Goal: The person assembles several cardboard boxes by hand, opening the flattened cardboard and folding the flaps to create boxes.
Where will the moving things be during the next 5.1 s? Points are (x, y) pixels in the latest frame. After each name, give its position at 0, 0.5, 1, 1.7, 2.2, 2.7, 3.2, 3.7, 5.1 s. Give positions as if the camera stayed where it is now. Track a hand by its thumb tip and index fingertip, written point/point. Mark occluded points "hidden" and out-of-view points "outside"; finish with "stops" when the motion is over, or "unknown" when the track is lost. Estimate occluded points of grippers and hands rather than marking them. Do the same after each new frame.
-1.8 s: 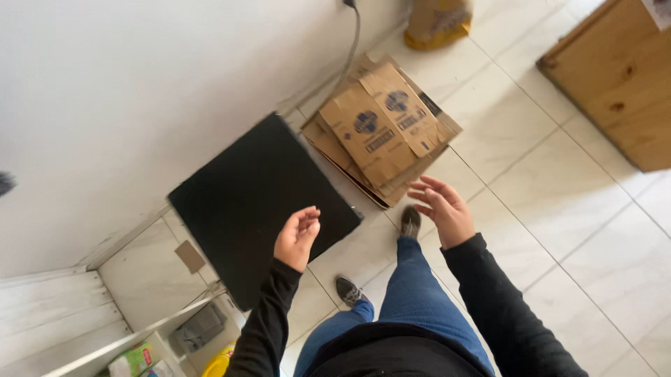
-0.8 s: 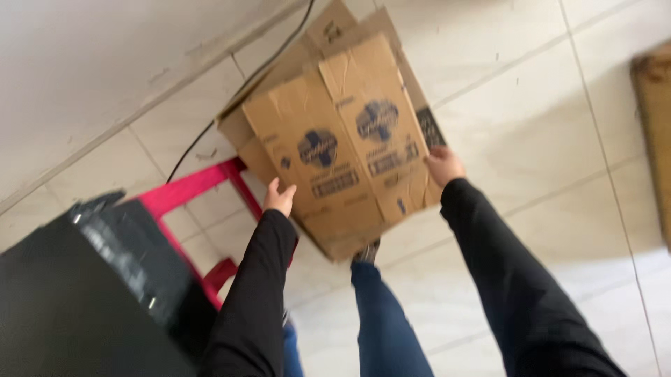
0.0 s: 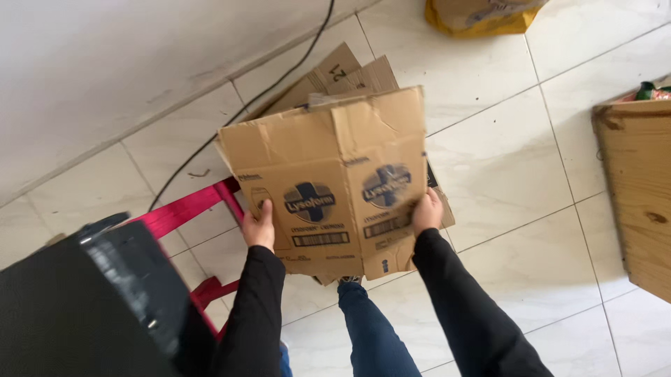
Lysoform cardboard box: (335, 186) (211, 303) outside hidden hidden hidden outside outside outside
left hand: (271, 193)/(253, 206) (52, 350)/(28, 295) outside unknown
right hand: (424, 197)/(420, 184) (564, 274)/(514, 220) outside unknown

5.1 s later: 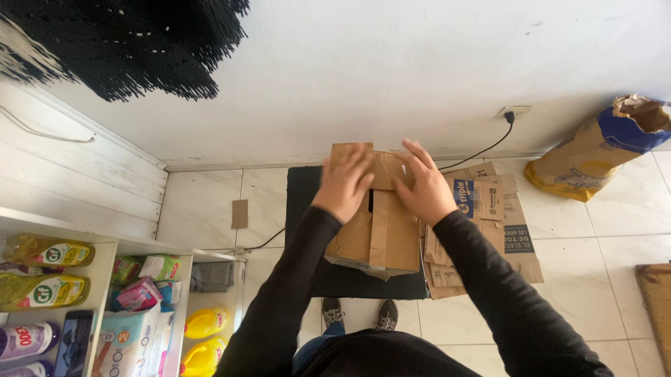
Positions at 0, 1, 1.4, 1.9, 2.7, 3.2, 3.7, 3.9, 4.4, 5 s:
Lysoform cardboard box: (374, 213) (370, 180) (365, 183) (360, 201) (364, 204) (368, 197) (367, 197) (366, 197) (365, 200) (352, 214)
left hand: (374, 174)/(372, 156) (266, 183)/(294, 189) (305, 192)/(303, 190) (323, 240)/(310, 204) (308, 221)/(324, 215) (317, 208)/(324, 204) (355, 221)/(356, 195) (386, 232)/(381, 200) (388, 245)/(383, 232) (383, 246)/(366, 242)
right hand: (397, 184)/(393, 156) (466, 161)/(436, 166) (429, 192)/(416, 184) (427, 214)/(424, 193) (400, 179)/(396, 168) (396, 166)/(394, 159) (402, 163)/(395, 159) (405, 162)/(395, 159) (408, 159)/(398, 162) (384, 187)/(391, 176)

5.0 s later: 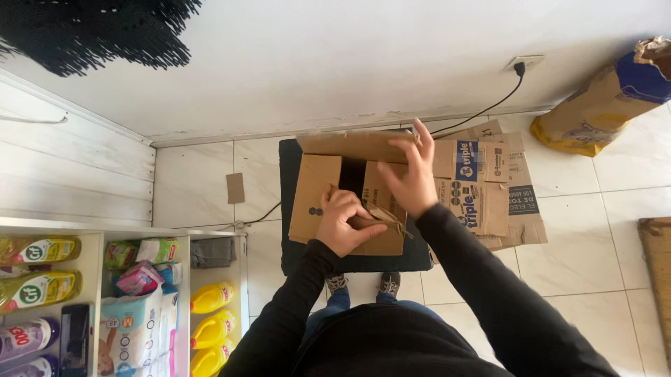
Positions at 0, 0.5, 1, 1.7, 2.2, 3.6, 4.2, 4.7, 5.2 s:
Lysoform cardboard box: (351, 194) (354, 207) (361, 196) (356, 190) (353, 201) (367, 194) (367, 195) (347, 194) (386, 194)
left hand: (386, 228)/(367, 223) (390, 235)/(381, 223) (376, 223)/(366, 195) (327, 167)/(291, 143) (326, 165)/(340, 135) (331, 160)/(356, 145) (340, 203)/(301, 173) (280, 156)/(266, 157) (347, 169)/(331, 164)
right hand: (386, 162)/(393, 149) (402, 258)/(393, 234) (401, 241)/(412, 208) (397, 169)/(416, 119) (358, 191)/(400, 153) (388, 137)/(392, 135) (377, 173)/(394, 143) (399, 173)/(407, 178) (430, 211)/(445, 196)

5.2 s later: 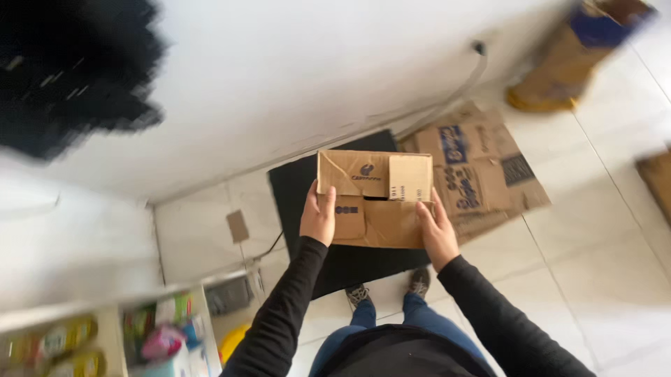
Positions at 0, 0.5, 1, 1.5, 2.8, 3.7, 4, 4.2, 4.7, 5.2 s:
Lysoform cardboard box: (374, 199) (614, 246) (614, 262) (557, 245) (563, 255) stops
Triple cardboard box with blue print: (463, 170) (463, 170) (463, 170) (463, 170) (479, 179) (473, 176) (519, 175) (570, 170) (511, 226) (405, 252)
left hand: (332, 184)/(317, 183) (584, 212)/(546, 189) (587, 246)/(562, 225) (545, 250)/(547, 236) (442, 225)/(426, 217) (443, 228)/(429, 218) (441, 232)/(426, 219) (460, 248)/(439, 234) (621, 290)/(532, 256) (417, 268)/(361, 254)
right hand: (421, 204)/(433, 187) (657, 287)/(668, 284) (644, 280)/(650, 289) (551, 259)/(567, 269) (497, 209)/(520, 212) (507, 194)/(512, 192) (550, 174)/(549, 161) (607, 170)/(605, 151) (608, 267)/(594, 245) (416, 275)/(394, 258)

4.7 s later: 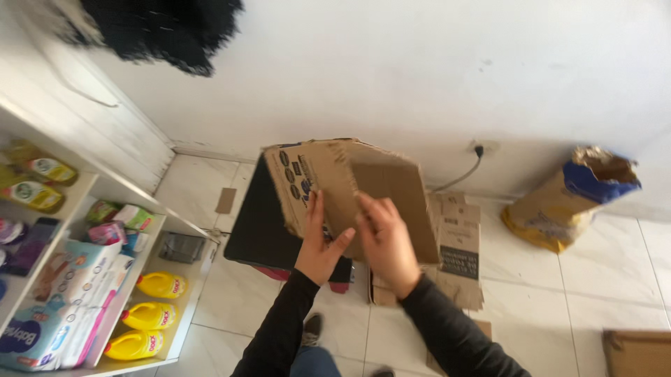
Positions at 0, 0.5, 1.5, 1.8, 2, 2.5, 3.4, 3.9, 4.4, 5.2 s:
Triple cardboard box with blue print: (351, 204) (283, 207) (296, 197) (302, 193) (301, 197) (306, 204) (308, 203) (307, 197) (308, 192) (314, 217)
left hand: (354, 229)/(318, 190) (258, 183)/(239, 171) (244, 164)/(244, 143) (250, 163)/(254, 137) (247, 165)/(253, 136) (288, 173)/(280, 164) (292, 159)/(293, 153) (263, 174)/(281, 141) (271, 161)/(298, 125) (307, 193)/(306, 193)
right hand: (361, 219)/(357, 195) (257, 192)/(251, 174) (320, 183)/(328, 149) (324, 172)/(322, 136) (324, 172)/(320, 154) (319, 161)/(333, 144) (316, 175)/(327, 164) (331, 192)/(337, 180) (321, 233)/(318, 225) (324, 231)/(324, 208)

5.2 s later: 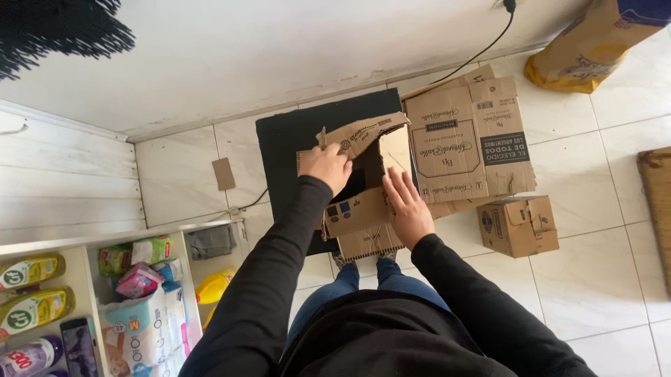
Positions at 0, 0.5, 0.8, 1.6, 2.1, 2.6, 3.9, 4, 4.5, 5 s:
Triple cardboard box with blue print: (362, 183) (363, 181) (357, 181) (333, 164) (334, 176) (331, 178) (347, 162) (350, 133) (346, 177) (351, 186)
left hand: (349, 164)/(345, 161) (363, 171)/(354, 140) (362, 190)/(329, 154) (319, 183)/(322, 173) (328, 188)/(281, 161) (335, 173)/(287, 150) (269, 166)/(285, 167) (253, 174)/(279, 171) (296, 202)/(296, 190) (329, 234)/(323, 214)
right hand: (390, 203)/(383, 178) (383, 204)/(403, 169) (378, 206)/(403, 168) (347, 226)/(345, 212) (366, 209)/(387, 180) (360, 181)/(337, 151) (420, 146)/(409, 144) (448, 140)/(423, 142) (402, 189)/(397, 171) (371, 214)/(385, 167)

